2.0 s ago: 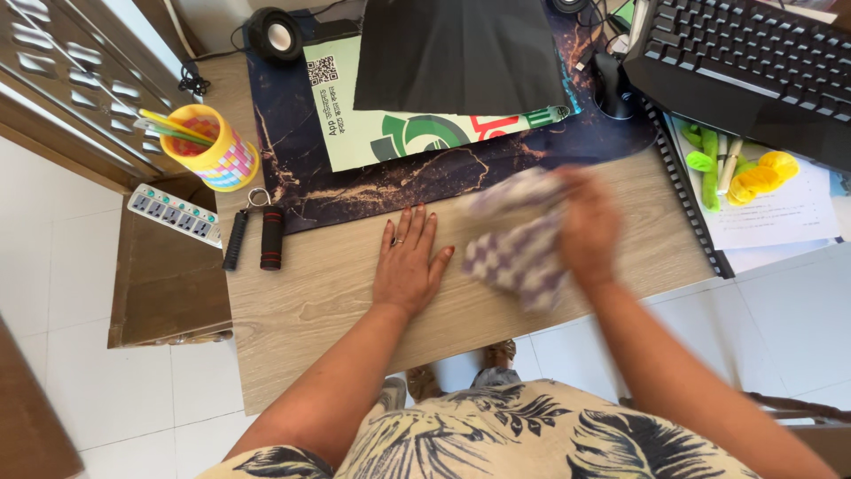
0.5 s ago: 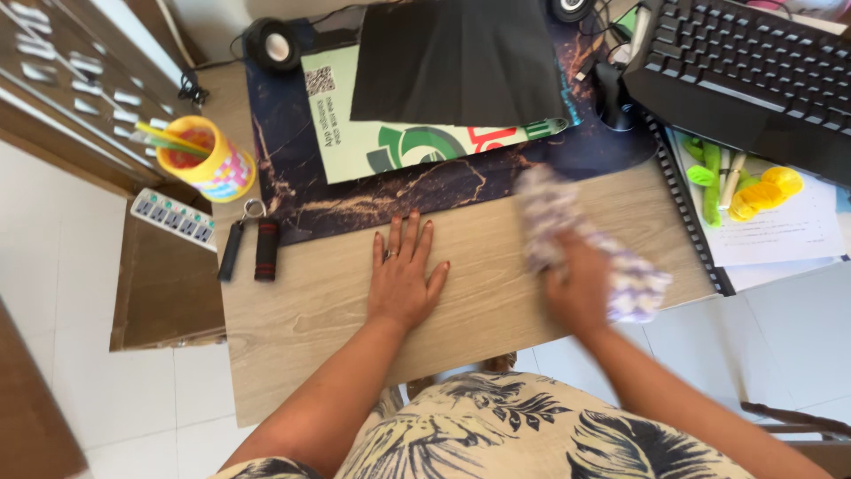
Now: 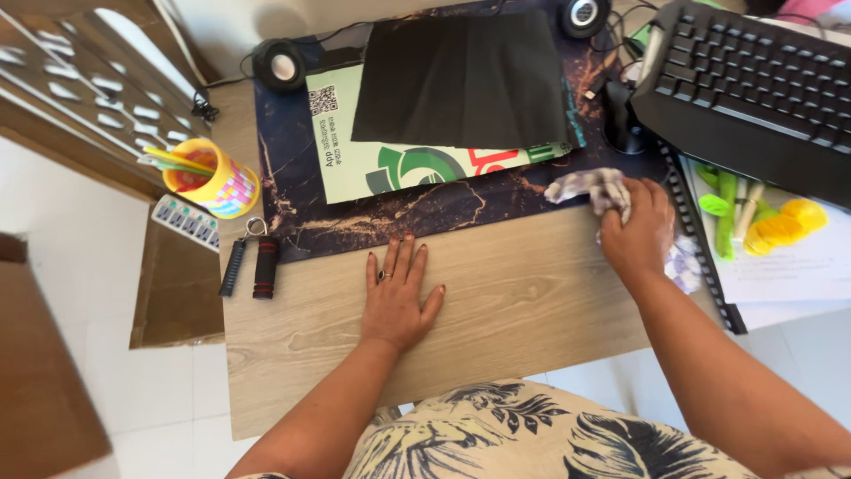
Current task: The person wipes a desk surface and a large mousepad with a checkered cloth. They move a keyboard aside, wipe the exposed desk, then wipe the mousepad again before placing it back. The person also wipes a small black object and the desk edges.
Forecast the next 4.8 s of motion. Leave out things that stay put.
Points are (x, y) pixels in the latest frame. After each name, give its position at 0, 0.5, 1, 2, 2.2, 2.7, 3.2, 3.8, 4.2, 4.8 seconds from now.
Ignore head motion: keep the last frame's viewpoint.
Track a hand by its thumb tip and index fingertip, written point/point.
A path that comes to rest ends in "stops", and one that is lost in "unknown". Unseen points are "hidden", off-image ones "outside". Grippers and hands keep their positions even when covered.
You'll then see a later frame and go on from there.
purple and white checkered cloth: (622, 213) (587, 210) (596, 217) (620, 225) (530, 254) (535, 261) (675, 243) (620, 248) (468, 377) (509, 329)
left hand: (439, 288)/(421, 247) (437, 294)/(420, 253) (433, 296)/(415, 255) (434, 294)/(416, 253) (435, 295)/(416, 255) (426, 285)/(411, 250) stops
right hand: (612, 211)/(621, 181) (582, 240)/(572, 204) (588, 233)/(575, 212) (570, 231)/(571, 193) (513, 284)/(489, 260) (512, 296)/(494, 278) (648, 275)/(645, 245) (631, 284)/(620, 258) (513, 377)/(495, 372) (510, 360)/(495, 342)

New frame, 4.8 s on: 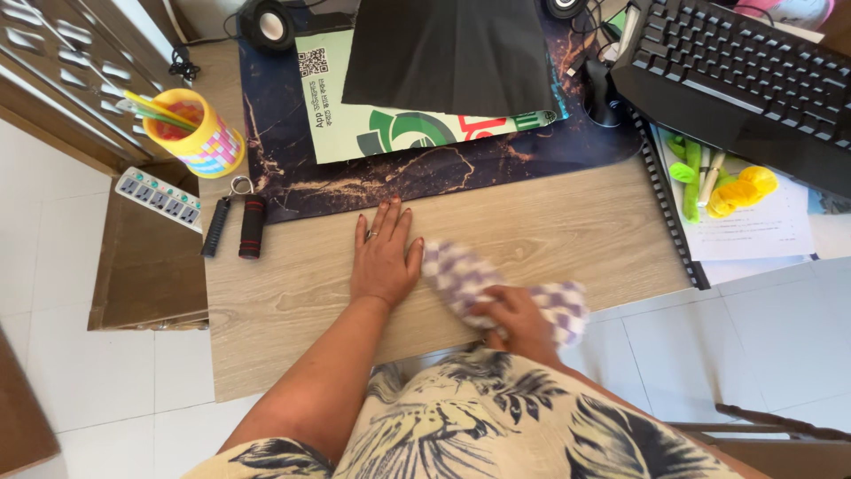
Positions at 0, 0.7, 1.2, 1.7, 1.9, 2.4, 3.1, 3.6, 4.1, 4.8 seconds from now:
purple and white checkered cloth: (499, 290) (476, 268) (460, 291) (313, 291) (349, 308) (355, 291) (298, 284) (298, 282) (297, 282) (338, 246)
black and red hand grip strengthener: (237, 221) (237, 221) (237, 221) (237, 221) (237, 221) (237, 221) (242, 215) (269, 200) (284, 207) (281, 185)
left hand: (419, 240)/(408, 211) (414, 222)/(407, 201) (452, 290)/(449, 254) (320, 326)/(321, 300) (340, 332)/(350, 295) (340, 306)/(353, 274) (300, 307)/(290, 274) (292, 298)/(289, 272) (291, 296)/(289, 273) (326, 232)/(319, 205)
right hand: (500, 319)/(485, 302) (452, 288)/(459, 259) (531, 273)/(547, 241) (532, 273)/(548, 244) (533, 271)/(550, 242) (394, 246)/(397, 206) (290, 212)/(285, 194) (295, 214)/(292, 194) (315, 215)/(306, 199) (306, 191)/(298, 178)

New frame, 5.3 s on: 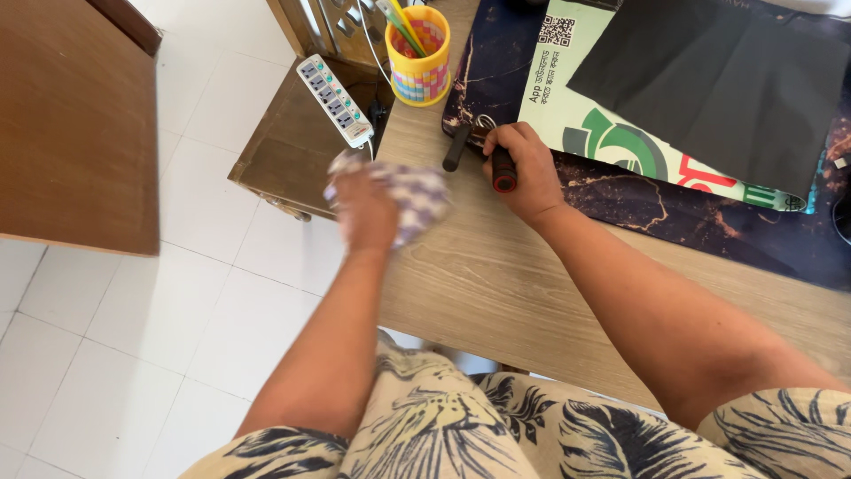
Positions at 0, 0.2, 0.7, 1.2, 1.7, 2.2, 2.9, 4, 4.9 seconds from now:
purple and white checkered cloth: (396, 197) (362, 167) (393, 203) (436, 204) (425, 224) (385, 199) (443, 192) (463, 205) (415, 214)
black and red hand grip strengthener: (481, 150) (482, 152) (463, 167) (458, 175) (467, 168) (471, 166) (501, 176) (575, 212) (478, 168)
left hand: (377, 195)/(360, 176) (364, 220)/(357, 186) (384, 214)/(373, 174) (419, 216)/(427, 182) (404, 221)/(415, 204) (370, 197)/(372, 169) (424, 174)/(426, 134) (452, 218)/(471, 191) (406, 234)/(406, 198)
right hand: (487, 166)/(490, 150) (488, 166)/(491, 152) (473, 179)/(471, 165) (484, 193)/(471, 169) (480, 176)/(482, 162) (483, 174)/(484, 161) (512, 188)/(516, 171) (553, 230)/(562, 217) (501, 197)/(487, 159)

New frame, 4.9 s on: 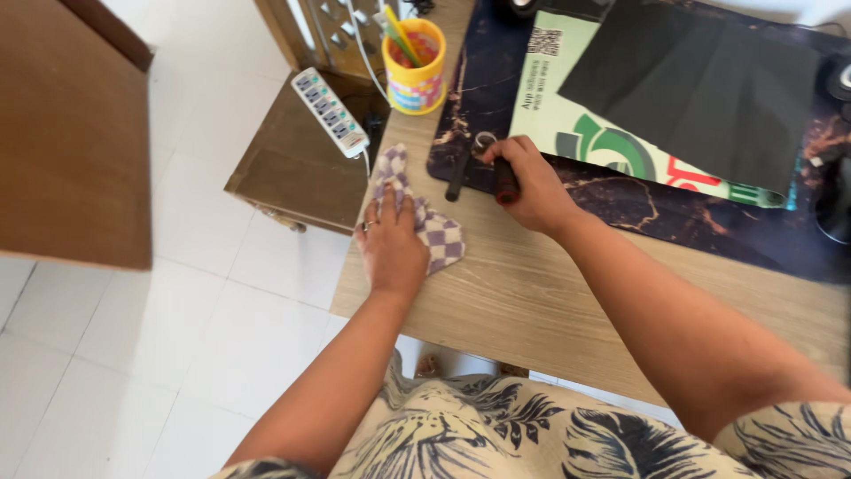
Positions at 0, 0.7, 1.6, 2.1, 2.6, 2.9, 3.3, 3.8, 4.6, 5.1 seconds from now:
purple and white checkered cloth: (418, 216) (419, 213) (453, 232) (557, 198) (672, 211) (670, 207) (677, 210) (699, 234) outside (850, 399)
black and red hand grip strengthener: (481, 168) (462, 133) (464, 119) stops
black sheet with green printed reverse: (668, 101) (668, 101) (668, 101) (668, 101) (668, 101) (661, 76) (665, 82) (681, 118) (735, 162) (695, 264)
left hand: (410, 235)/(408, 200) (412, 228)/(411, 198) (451, 205)/(433, 193) (564, 176)/(560, 158) (620, 160)/(633, 111) (606, 173)/(618, 140) (622, 160)/(619, 165) (671, 196)/(655, 173) (614, 194)/(609, 196) (538, 279)/(530, 294)
right hand: (502, 196)/(488, 159) (488, 168)/(480, 111) (468, 248)/(446, 189) (554, 253)/(546, 213) (705, 174)/(668, 185) (694, 173)/(669, 183) (700, 175)/(673, 184) (718, 199)/(697, 206) outside outside

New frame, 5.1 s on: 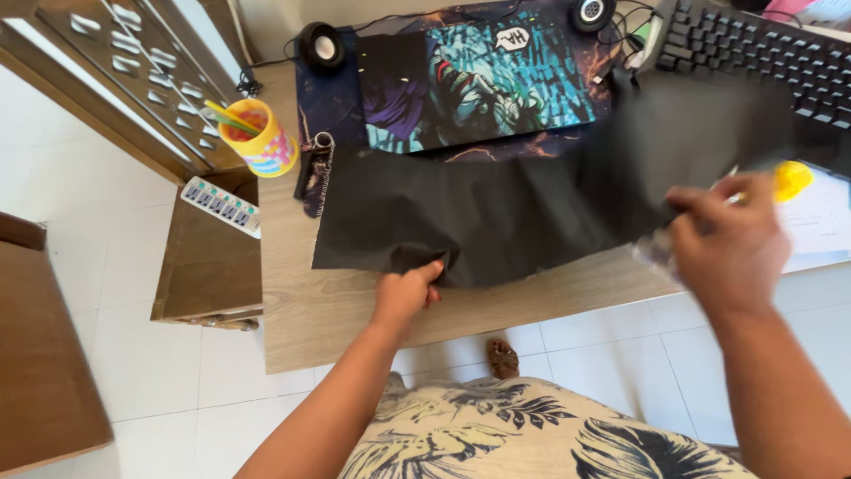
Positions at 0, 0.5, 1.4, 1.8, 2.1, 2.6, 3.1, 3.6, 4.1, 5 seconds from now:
purple and white checkered cloth: (668, 247) (624, 344) (464, 236) (511, 218) (330, 279) (361, 233) (490, 213) (483, 229) (454, 247) (533, 230)
black sheet with green printed reverse: (539, 200) (511, 244) (505, 253) (498, 246) (491, 233) (500, 247) (503, 251) (506, 254) (511, 251) (471, 255)
left hand: (438, 264)/(437, 278) (397, 306)/(408, 317) (393, 314)/(413, 324) (370, 301)/(335, 286) (384, 322)/(341, 297) (393, 318)/(335, 290) (390, 325)/(334, 302) (427, 282)/(391, 242) (426, 281)/(392, 242) (415, 279)/(381, 240)
right hand: (684, 217)/(676, 201) (599, 314)/(583, 277) (471, 255)/(470, 243) (507, 210)/(508, 202) (356, 301)/(334, 284) (370, 250)/(353, 226) (487, 227)/(490, 203) (478, 253)/(480, 231) (453, 287)/(452, 258) (514, 255)/(522, 229)

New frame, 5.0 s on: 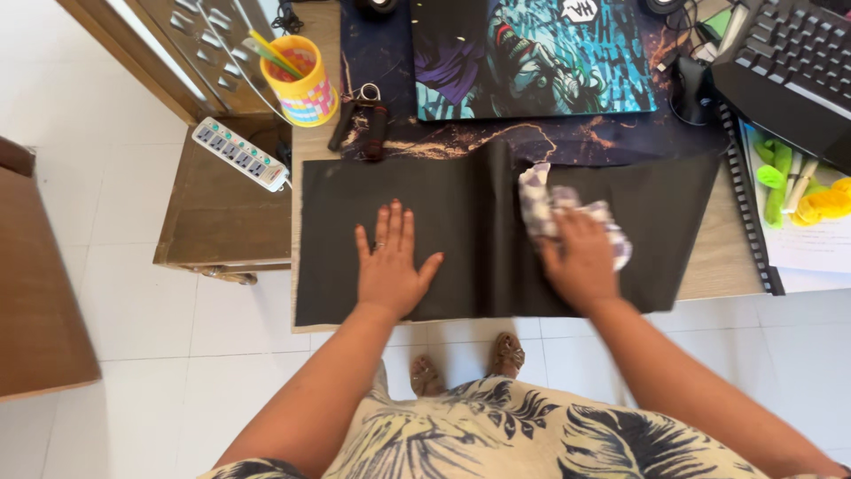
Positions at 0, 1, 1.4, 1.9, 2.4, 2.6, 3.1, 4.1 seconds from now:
purple and white checkered cloth: (569, 216) (715, 242) (599, 238) (594, 231) (626, 237) (744, 248) (548, 236) (629, 205)
black sheet with green printed reverse: (503, 237) (489, 232) (467, 233) (464, 238) (464, 239) (495, 237) (506, 236) (508, 231)
left hand: (438, 256)/(404, 212) (548, 277)/(527, 211) (547, 286)/(527, 212) (549, 287)/(526, 213) (547, 283)/(523, 210) (544, 283)/(515, 210) (536, 260)/(539, 204) (543, 269)/(518, 204)
right hand: (545, 240)/(557, 214) (722, 215)/(686, 205) (605, 225)/(603, 215) (598, 232)/(618, 204) (638, 238)/(650, 220) (755, 243)/(796, 232) (524, 262)/(524, 238) (619, 219)/(617, 203)

